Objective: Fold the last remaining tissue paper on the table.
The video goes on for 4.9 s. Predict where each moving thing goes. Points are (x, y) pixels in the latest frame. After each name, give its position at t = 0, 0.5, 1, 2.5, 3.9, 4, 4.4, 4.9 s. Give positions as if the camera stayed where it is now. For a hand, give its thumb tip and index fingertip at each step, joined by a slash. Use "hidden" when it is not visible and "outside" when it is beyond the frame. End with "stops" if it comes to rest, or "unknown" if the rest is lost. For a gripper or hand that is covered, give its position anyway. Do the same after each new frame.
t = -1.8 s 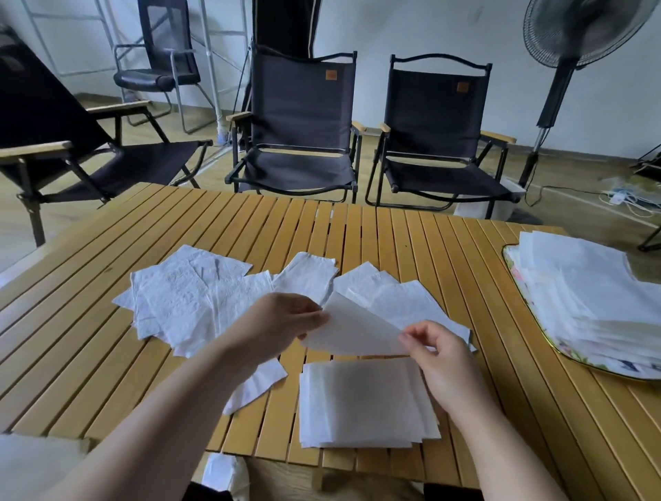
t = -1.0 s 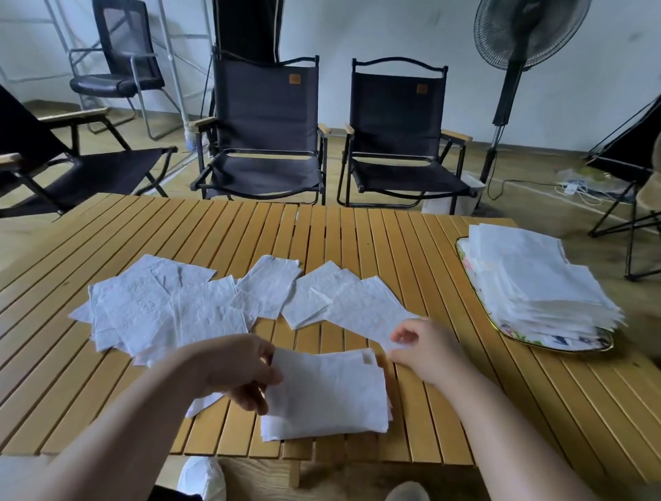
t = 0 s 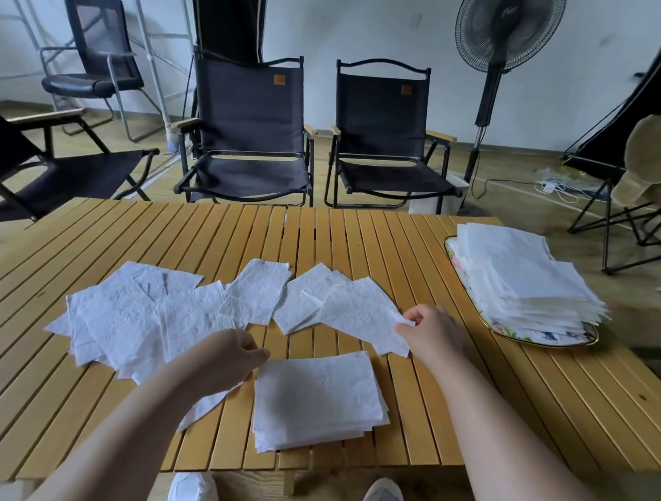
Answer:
white tissue: (362, 311) (369, 308) (348, 303) (311, 410) hidden hidden hidden hidden
white tissue: hidden hidden (391, 332) (337, 351) (321, 396) stops
white tissue: (312, 288) (312, 288) (312, 288) (312, 288) (336, 284) (326, 303) (319, 331) (307, 378)
left hand: (267, 349)/(257, 365) (275, 348)/(264, 362) (294, 334)/(270, 286) (289, 357)/(282, 369) (264, 317)/(266, 314) (279, 302)/(280, 293) (304, 318)/(307, 326) (294, 368)/(296, 371)
right hand: (399, 322)/(404, 318) (411, 307)/(408, 312) (391, 291)/(382, 278) (360, 367)/(358, 337) (357, 291)/(355, 296) (347, 307)/(339, 309) (326, 366)/(328, 312) (336, 348)/(340, 333)

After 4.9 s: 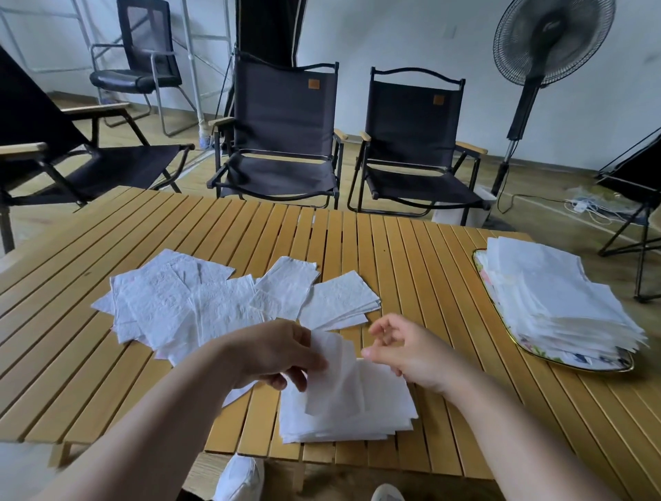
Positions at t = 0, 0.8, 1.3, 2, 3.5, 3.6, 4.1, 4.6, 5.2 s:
white tissue: (334, 376) (334, 390) (334, 390) (334, 390) hidden hidden hidden hidden hidden
white tissue: (339, 299) (339, 299) (333, 313) (340, 314) (348, 389) stops
white tissue: hidden hidden hidden hidden (345, 319) (345, 319) (329, 308) (346, 315) (362, 329)
left hand: (323, 365)/(324, 368) (299, 343)/(286, 367) (304, 339)/(309, 323) (310, 334)/(309, 325) (321, 365)/(309, 371) (316, 346)/(304, 351) (305, 330)/(302, 299) (323, 306)/(328, 303) (322, 311)/(319, 329)
right hand: (363, 349)/(367, 336) (377, 313)/(371, 287) (370, 333)/(360, 315) (368, 328)/(367, 332) (375, 347)/(395, 357) (376, 327)/(388, 331) (359, 308)/(362, 314) (371, 310)/(380, 293) (375, 317)/(375, 316)

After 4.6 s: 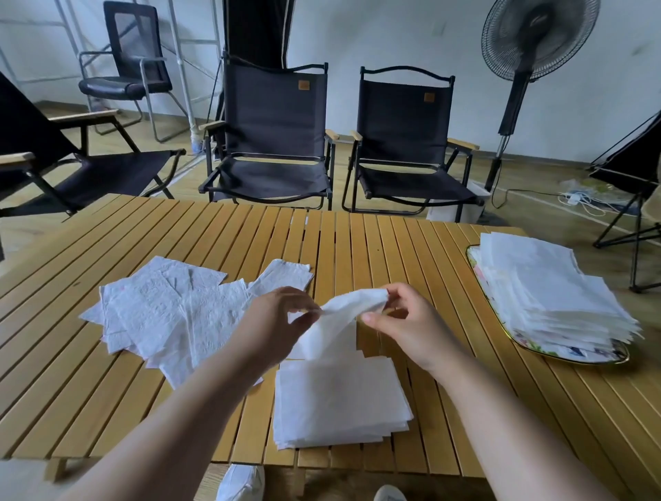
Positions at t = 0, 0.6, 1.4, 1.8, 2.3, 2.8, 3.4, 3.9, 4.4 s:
white tissue: (339, 317) (354, 331) (346, 350) (341, 391) (338, 394) hidden hidden hidden hidden
white tissue: hidden hidden (353, 310) (347, 330) (365, 308) (345, 385) (340, 391) hidden hidden
white tissue: hidden hidden hidden (331, 333) (331, 333) (331, 333) (314, 320) (350, 379) (318, 396)
left hand: (316, 308)/(320, 306) (313, 314)/(310, 332) (323, 338)/(319, 356) (305, 368)/(299, 385) (335, 341)/(333, 294) (314, 368)/(298, 381) (283, 323)/(274, 301) (316, 375)/(311, 389) (171, 328)/(204, 303)
right hand: (364, 311)/(373, 293) (367, 318)/(368, 317) (391, 327)/(379, 310) (385, 333)/(385, 331) (377, 293)/(377, 291) (380, 362)/(384, 355) (341, 315)/(344, 318) (365, 373)/(366, 345) (289, 333)/(291, 307)

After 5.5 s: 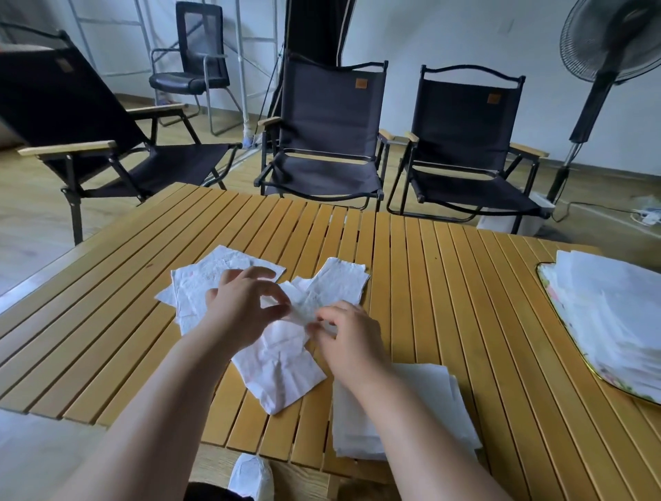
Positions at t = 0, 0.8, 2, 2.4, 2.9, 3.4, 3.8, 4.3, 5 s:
embossed white tissue: (297, 308) (424, 385) (380, 408) hidden hidden hidden hidden hidden hidden
white tissue: hidden (301, 311) (319, 315) (395, 352) (395, 414) stops
white tissue: (338, 284) (338, 284) (338, 284) (338, 284) (338, 284) (354, 306) (388, 327) (393, 348) (438, 361)
left hand: (293, 304)/(292, 304) (379, 373)/(369, 381) (317, 308)/(316, 303) (373, 323)/(356, 339) (346, 324)/(348, 315) (320, 321)/(328, 323) (356, 325)/(356, 331) (382, 338)/(379, 299) (385, 349)/(384, 363)
right hand: (305, 323)/(308, 314) (455, 360)/(462, 371) (346, 314)/(349, 301) (437, 315)/(439, 328) (414, 340)/(417, 335) (388, 331)/(382, 308) (403, 340)/(393, 311) (409, 320)/(398, 321) (449, 328)/(449, 334)

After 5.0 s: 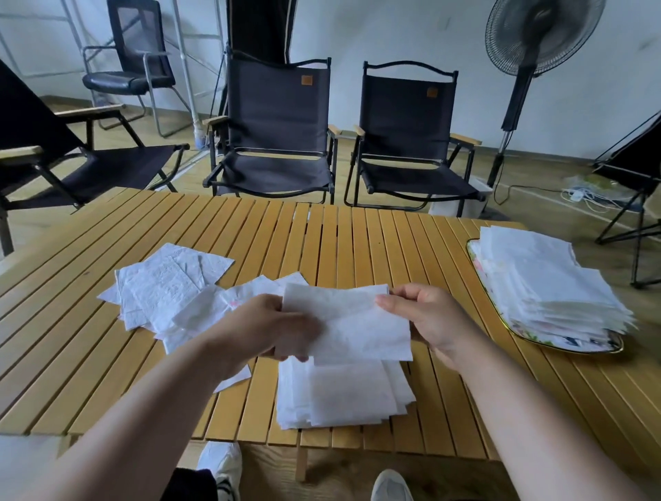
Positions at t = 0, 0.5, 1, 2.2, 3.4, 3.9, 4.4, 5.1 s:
white tissue: (347, 323) (323, 366) (323, 366) hidden hidden hidden hidden hidden
white tissue with pink print: (253, 291) (253, 291) (276, 302) (327, 366) hidden hidden hidden hidden
white tissue: (293, 280) (293, 280) (293, 280) (293, 280) (337, 346) (336, 366) (336, 366) hidden
white tissue: (202, 309) (202, 309) (202, 309) (202, 309) (202, 309) (243, 321) (235, 314) (322, 329)
left hand: (317, 324)/(317, 337) (280, 316)/(269, 331) (269, 315)/(269, 312) (304, 336)/(295, 342) (318, 341)/(308, 344) (235, 298)/(228, 299) (214, 295)/(218, 293) (311, 323)/(298, 337)
right hand: (375, 301)/(377, 306) (368, 319)/(376, 310) (315, 317)/(315, 294) (371, 335)/(379, 347) (371, 331)/(377, 327) (349, 318)/(363, 307) (273, 314)/(282, 285) (359, 312)/(368, 328)

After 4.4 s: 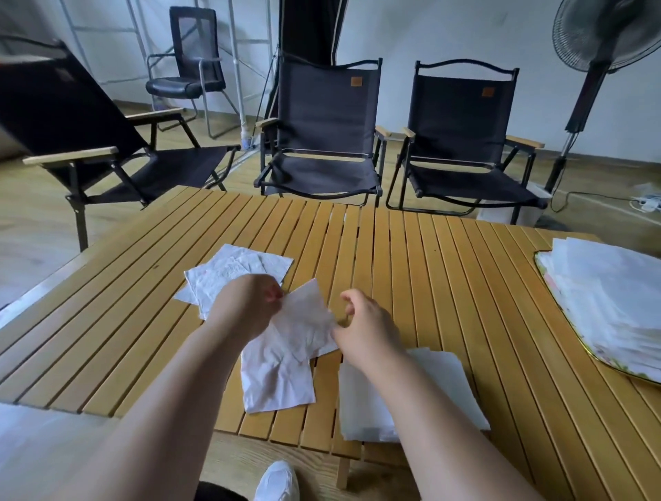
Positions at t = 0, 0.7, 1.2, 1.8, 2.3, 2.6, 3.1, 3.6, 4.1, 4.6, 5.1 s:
white tissue: (304, 319) (409, 345) (423, 387) (423, 387) (423, 387) (423, 387) (423, 387) (423, 387) (423, 387) hidden hidden
creased white tissue with pink print: (276, 375) (276, 375) (276, 375) (277, 346) (366, 336) (395, 306) (415, 310) (409, 320) (411, 312) (402, 390) (413, 387)
white tissue: hidden hidden (342, 347) (342, 347) (342, 347) (342, 347) (342, 347) (342, 347) (342, 347) (342, 347) (288, 333)
left hand: (277, 297)/(279, 295) (380, 334)/(366, 348) (334, 332)/(325, 355) (251, 326)/(287, 321) (356, 318)/(350, 321) (366, 280)/(375, 287) (382, 308)/(387, 306) (383, 301)/(382, 269) (383, 285)/(378, 296) (363, 333)/(357, 340) (254, 313)/(260, 316)
right hand: (334, 320)/(342, 290) (430, 326)/(440, 345) (401, 332)/(418, 319) (296, 351)/(298, 353) (409, 292)/(416, 305) (404, 327)/(408, 329) (437, 282)/(436, 277) (423, 304)/(425, 269) (434, 286)/(433, 292) (420, 349)/(434, 352) (313, 348)/(310, 331)

